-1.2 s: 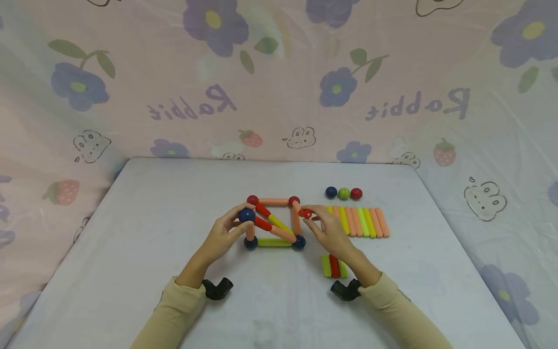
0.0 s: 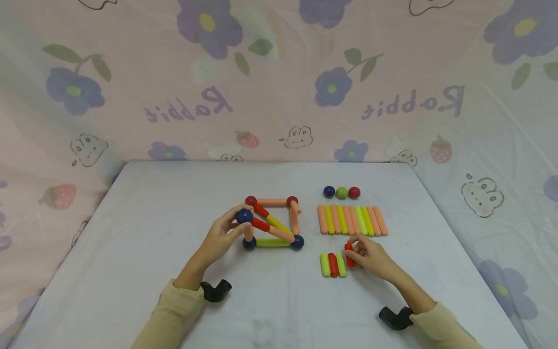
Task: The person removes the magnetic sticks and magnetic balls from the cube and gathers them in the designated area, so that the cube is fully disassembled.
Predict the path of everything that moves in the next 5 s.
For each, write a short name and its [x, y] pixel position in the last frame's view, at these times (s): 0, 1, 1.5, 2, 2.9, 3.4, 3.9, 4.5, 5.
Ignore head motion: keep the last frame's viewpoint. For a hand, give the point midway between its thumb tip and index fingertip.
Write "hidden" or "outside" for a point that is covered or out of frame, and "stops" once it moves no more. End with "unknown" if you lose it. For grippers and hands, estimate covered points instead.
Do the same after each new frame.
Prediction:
short red magnetic stick: [350, 255] [350, 266] stops
long peach magnetic stick: [296, 207] [296, 207] [296, 207] [295, 207] [305, 209] [314, 209] [338, 213] [369, 215] [387, 216]
right hand: [349, 251] [336, 236] [305, 205] [296, 201] [301, 203] [310, 200] [336, 201] [366, 203] [385, 205]

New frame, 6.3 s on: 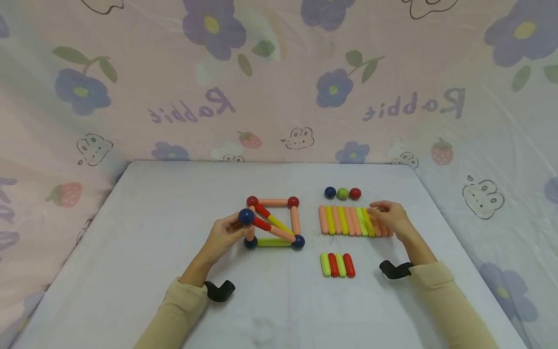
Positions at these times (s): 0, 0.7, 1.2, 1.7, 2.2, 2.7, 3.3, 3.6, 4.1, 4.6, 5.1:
dark blue magnetic ball: [247, 217] [247, 217] [245, 219] [247, 218] [259, 214] [292, 221] [340, 212] [354, 205] [368, 195] stops
left hand: [255, 224] [257, 225] [255, 226] [255, 224] [256, 226] [258, 224] [253, 238] stops
right hand: [372, 208] [287, 215] [244, 220] [244, 219] [255, 216] [290, 222] [341, 215] [356, 206] [370, 196] stops

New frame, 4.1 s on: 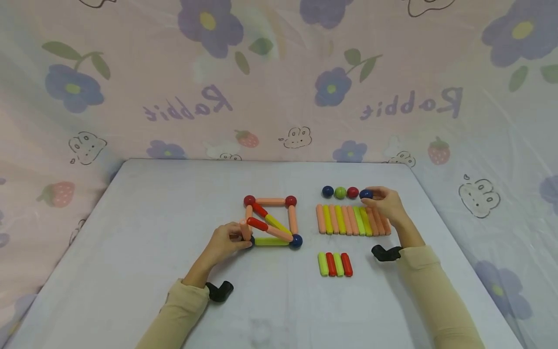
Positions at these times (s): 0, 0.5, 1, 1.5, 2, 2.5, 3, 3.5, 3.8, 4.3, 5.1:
short red magnetic stick: [257, 224] [257, 224] [257, 224] [257, 224] [257, 224] [257, 224] [257, 224] [258, 224] [258, 224] [263, 220] [279, 225]
right hand: [368, 195] [370, 190] [368, 191] [372, 190] [356, 204] [320, 218] [282, 230] [261, 230] [258, 228] [260, 224] [276, 231]

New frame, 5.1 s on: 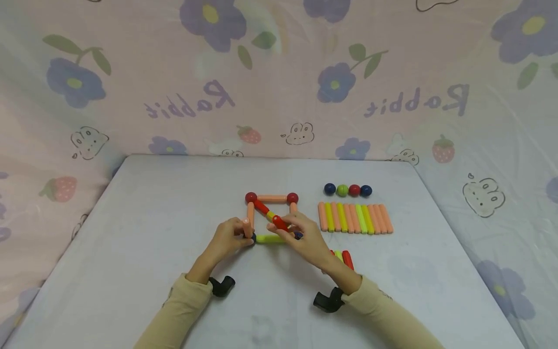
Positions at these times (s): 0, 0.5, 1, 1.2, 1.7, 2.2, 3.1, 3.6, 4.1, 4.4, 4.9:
short red magnetic stick: [280, 223] [307, 232] [337, 232] [344, 235] [361, 255] [356, 264] stops
long peach magnetic stick: [280, 231] [280, 231] [280, 231] [280, 231] [280, 231] [280, 231] [280, 231] [280, 231] [280, 231] [284, 227] [292, 221]
right hand: [277, 229] [307, 238] [338, 236] [346, 239] [362, 258] [358, 264] [320, 243] [289, 235] [287, 237] [290, 234] [296, 226]

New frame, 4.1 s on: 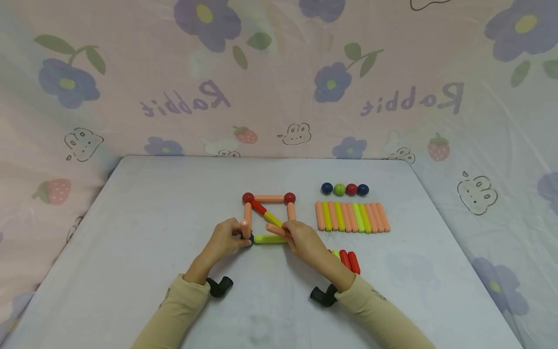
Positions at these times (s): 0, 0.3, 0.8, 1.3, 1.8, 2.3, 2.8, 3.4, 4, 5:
long peach magnetic stick: [278, 231] [281, 227] [290, 221] [314, 211] [349, 210] [375, 208] [392, 211] [390, 217] stops
right hand: [285, 237] [287, 234] [293, 226] [320, 221] [354, 219] [382, 218] [399, 221] [398, 223] [312, 236] [246, 236]

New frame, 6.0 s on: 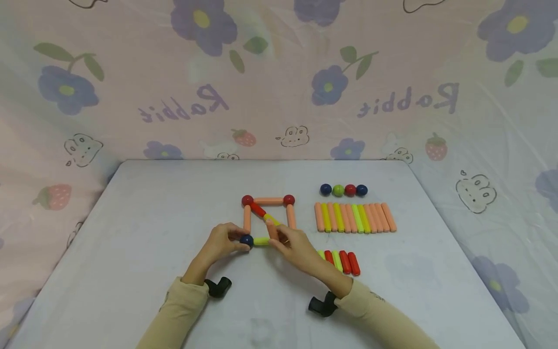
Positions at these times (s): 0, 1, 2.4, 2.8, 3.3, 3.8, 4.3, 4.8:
long peach magnetic stick: [273, 233] [350, 217] [395, 216] stops
right hand: [272, 240] [351, 222] [402, 216] [400, 216] [405, 218] [389, 220] [342, 225] [300, 242]

